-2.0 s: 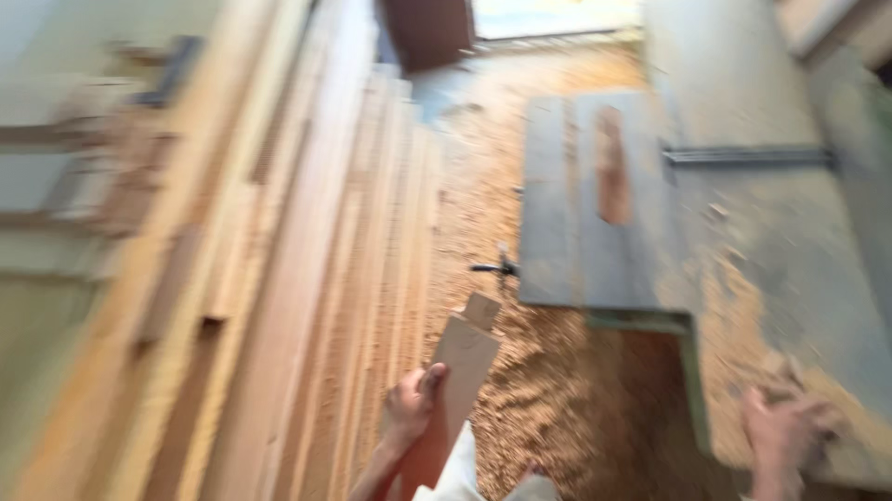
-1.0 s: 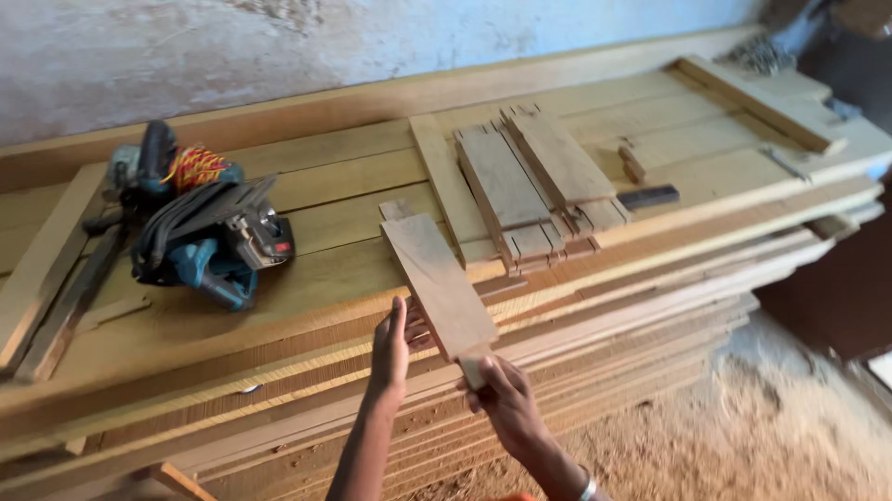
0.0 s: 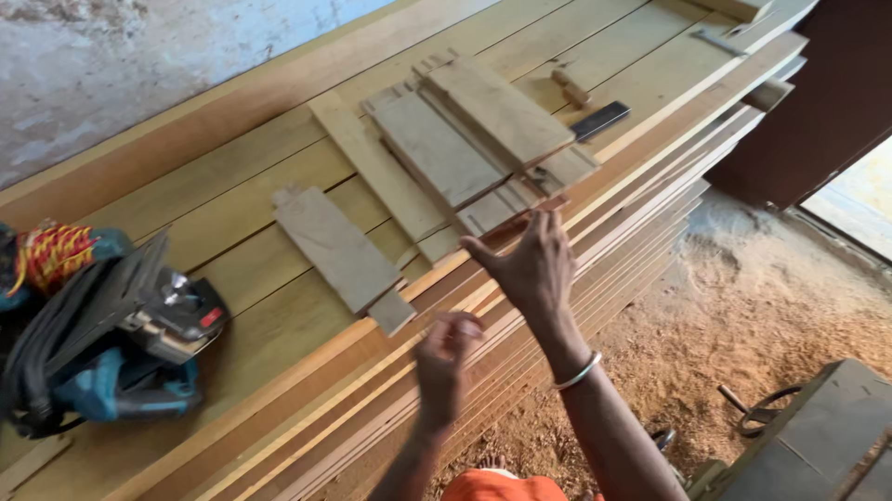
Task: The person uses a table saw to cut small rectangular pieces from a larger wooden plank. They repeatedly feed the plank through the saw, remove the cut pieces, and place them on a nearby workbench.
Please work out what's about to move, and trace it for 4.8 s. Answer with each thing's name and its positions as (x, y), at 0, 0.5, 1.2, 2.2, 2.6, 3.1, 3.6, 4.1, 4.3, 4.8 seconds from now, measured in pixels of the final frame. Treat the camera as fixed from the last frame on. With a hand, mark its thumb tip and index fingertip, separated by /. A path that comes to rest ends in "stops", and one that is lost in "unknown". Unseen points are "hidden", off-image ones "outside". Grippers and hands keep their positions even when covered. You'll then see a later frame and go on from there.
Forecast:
wooden plank with tenoned ends: (439, 153) (441, 154) (552, 376) outside (776, 498) (780, 488) stops
left hand: (466, 322)/(478, 327) (398, 333)/(408, 318) (562, 468)/(553, 387) (710, 500)/(759, 496) outside/(792, 479) (740, 481)/(795, 471) (744, 491)/(796, 475) (733, 485)/(794, 471) (732, 487)/(788, 470) (739, 491)/(793, 473)
right hand: (463, 245)/(531, 218) (494, 204)/(506, 239) (692, 476)/(687, 487) outside outside/(779, 486) stops

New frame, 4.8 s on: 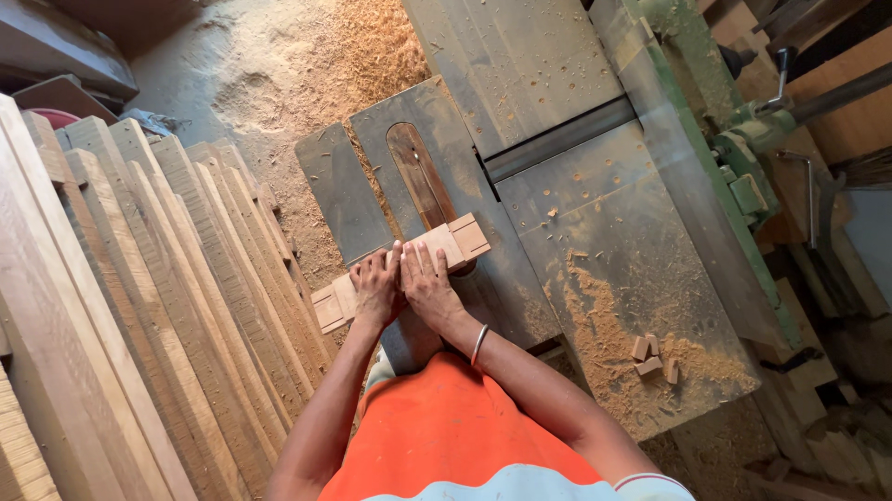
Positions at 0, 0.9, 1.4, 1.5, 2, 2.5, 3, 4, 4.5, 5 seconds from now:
wooden plank with tenoned ends: (400, 273) (396, 269) (395, 263) (395, 261) (398, 267) (415, 307) (413, 301) (401, 270) (397, 267) (395, 263)
left hand: (406, 283)/(398, 238) (409, 289)/(394, 236) (403, 278)/(391, 225) (404, 277)/(391, 225) (412, 295)/(396, 234) (417, 312)/(415, 283) (420, 323)/(409, 267) (407, 299)/(399, 234) (406, 295)/(395, 231) (402, 287)/(394, 225)
right hand: (412, 282)/(403, 252) (408, 277)/(399, 246) (407, 270)/(396, 239) (406, 269)/(395, 238) (409, 274)/(400, 242) (423, 310)/(418, 290) (426, 307)/(412, 280) (409, 277)/(396, 251) (406, 275)/(393, 246) (404, 269)/(390, 239)

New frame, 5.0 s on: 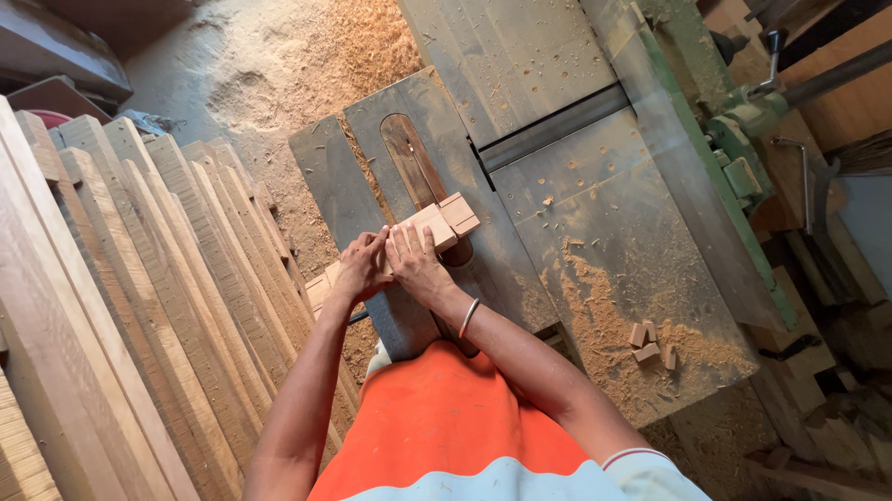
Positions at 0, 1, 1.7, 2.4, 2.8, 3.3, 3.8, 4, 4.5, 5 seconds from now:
wooden plank with tenoned ends: (392, 256) (427, 373) (429, 382) (439, 392) (440, 395) (401, 324) (408, 311) (410, 331) (412, 311) (400, 270)
small rectangular wood offcut: hidden (528, 344) (568, 350) (649, 305) stops
small rectangular wood offcut: hidden (494, 298) (504, 313) (540, 353) (582, 356) (645, 311) (663, 317) stops
left hand: (399, 280)/(390, 218) (402, 361)/(434, 345) (418, 379)/(442, 362) (434, 391)/(439, 366) (437, 412)/(431, 374) (398, 333)/(423, 311) (406, 321)/(422, 310) (415, 339)/(428, 340) (419, 332)/(401, 286) (411, 299)/(388, 246)
right hand: (400, 261)/(386, 232) (543, 345)/(513, 335) (584, 341)/(568, 337) (541, 329)/(519, 342) (589, 330)/(558, 349) (624, 303)/(643, 301) (425, 347)/(414, 311) (430, 334)/(417, 307) (429, 314)/(411, 287) (412, 283)/(397, 245)

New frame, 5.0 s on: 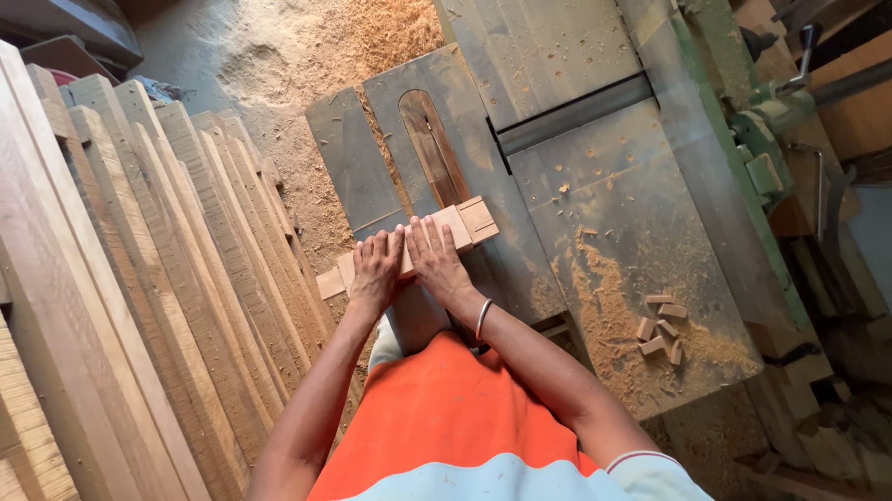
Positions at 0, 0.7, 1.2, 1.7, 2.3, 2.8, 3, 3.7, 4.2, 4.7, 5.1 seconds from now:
wooden plank with tenoned ends: (408, 250) (407, 244) (405, 239) (404, 232) (437, 307) (431, 360) (435, 374) (419, 308) (423, 288) (415, 255) (409, 247)
small rectangular wood offcut: hidden hidden hidden hidden hidden (546, 346) (546, 369) (683, 312) stops
left hand: (417, 281)/(398, 226) (414, 276)/(396, 221) (415, 273)/(395, 215) (415, 265)/(394, 207) (413, 346)/(428, 308) (402, 367)/(419, 346) (397, 381)/(426, 363) (407, 310)/(417, 310) (424, 330)/(417, 264) (408, 278)/(402, 236) (400, 276)/(396, 226)
right hand: (419, 264)/(407, 226) (421, 250)/(406, 218) (419, 250)/(404, 214) (414, 251)/(401, 206) (499, 311)/(525, 278) (542, 339)/(524, 330) (545, 362)/(528, 355) (466, 327)/(458, 282) (433, 297)/(427, 272) (418, 266)/(412, 236) (412, 256)/(404, 225)

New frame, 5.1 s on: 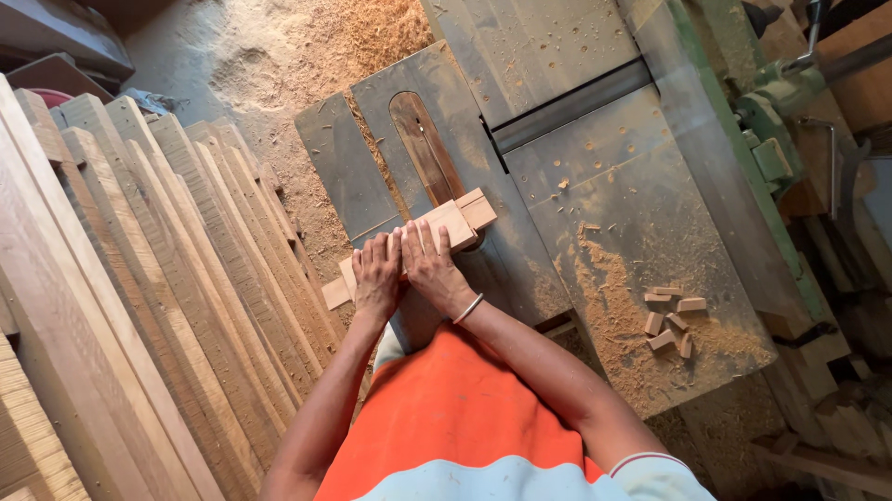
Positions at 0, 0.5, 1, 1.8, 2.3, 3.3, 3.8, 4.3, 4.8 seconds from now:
wooden plank with tenoned ends: (410, 250) (407, 248) (405, 243) (401, 231) (444, 296) (439, 347) (297, 394) outside outside
small rectangular wood offcut: hidden hidden hidden (460, 177) (493, 251) (681, 301) hidden hidden hidden
left hand: (403, 280)/(395, 230) (406, 282)/(393, 230) (405, 274)/(391, 222) (401, 262)/(387, 210) (422, 335)/(421, 298) (431, 346)/(437, 339) (308, 433)/(321, 370) outside outside
right hand: (413, 259)/(402, 229) (411, 260)/(400, 229) (409, 253)/(398, 222) (401, 239)/(390, 209) (477, 315)/(502, 272) (627, 276)/(676, 262) (422, 390)/(414, 369) outside outside

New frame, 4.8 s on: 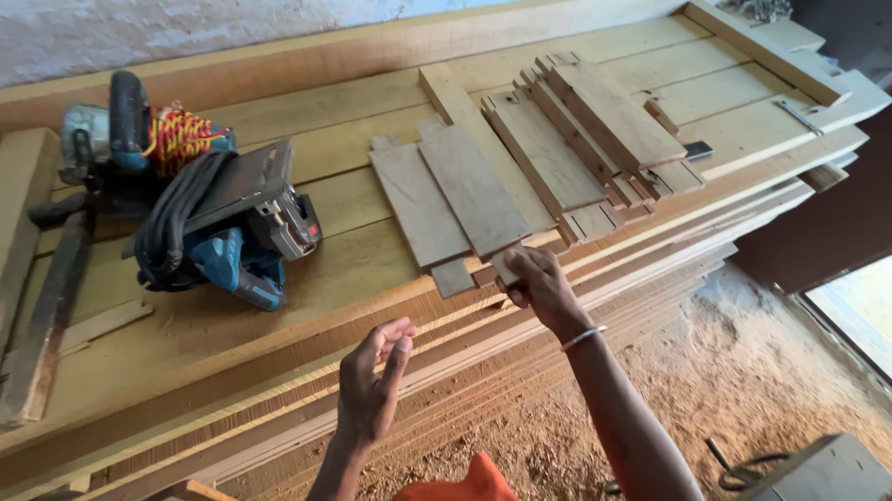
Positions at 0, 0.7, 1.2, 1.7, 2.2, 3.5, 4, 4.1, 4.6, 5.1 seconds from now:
wooden plank with tenoned ends: (417, 209) (387, 215) (384, 220) (384, 220) (384, 220) hidden hidden hidden hidden hidden
wooden plank with tenoned ends: (472, 192) (443, 197) (442, 201) (442, 201) (442, 201) hidden hidden hidden hidden hidden
wooden plank with slotted ends and a knot: (546, 157) (546, 157) (546, 157) (537, 158) (660, 385) outside outside stops
left hand: (402, 341)/(405, 322) (424, 285)/(372, 259) (379, 312)/(374, 298) (478, 341)/(482, 330) (580, 415)/(623, 369) outside/(730, 497) outside/(740, 499) outside/(738, 497) outside/(732, 496) outside/(739, 493)
right hand: (511, 251)/(507, 273) (472, 250)/(458, 267) (561, 222)/(582, 232) (592, 218)/(586, 232) outside outside outside outside outside outside

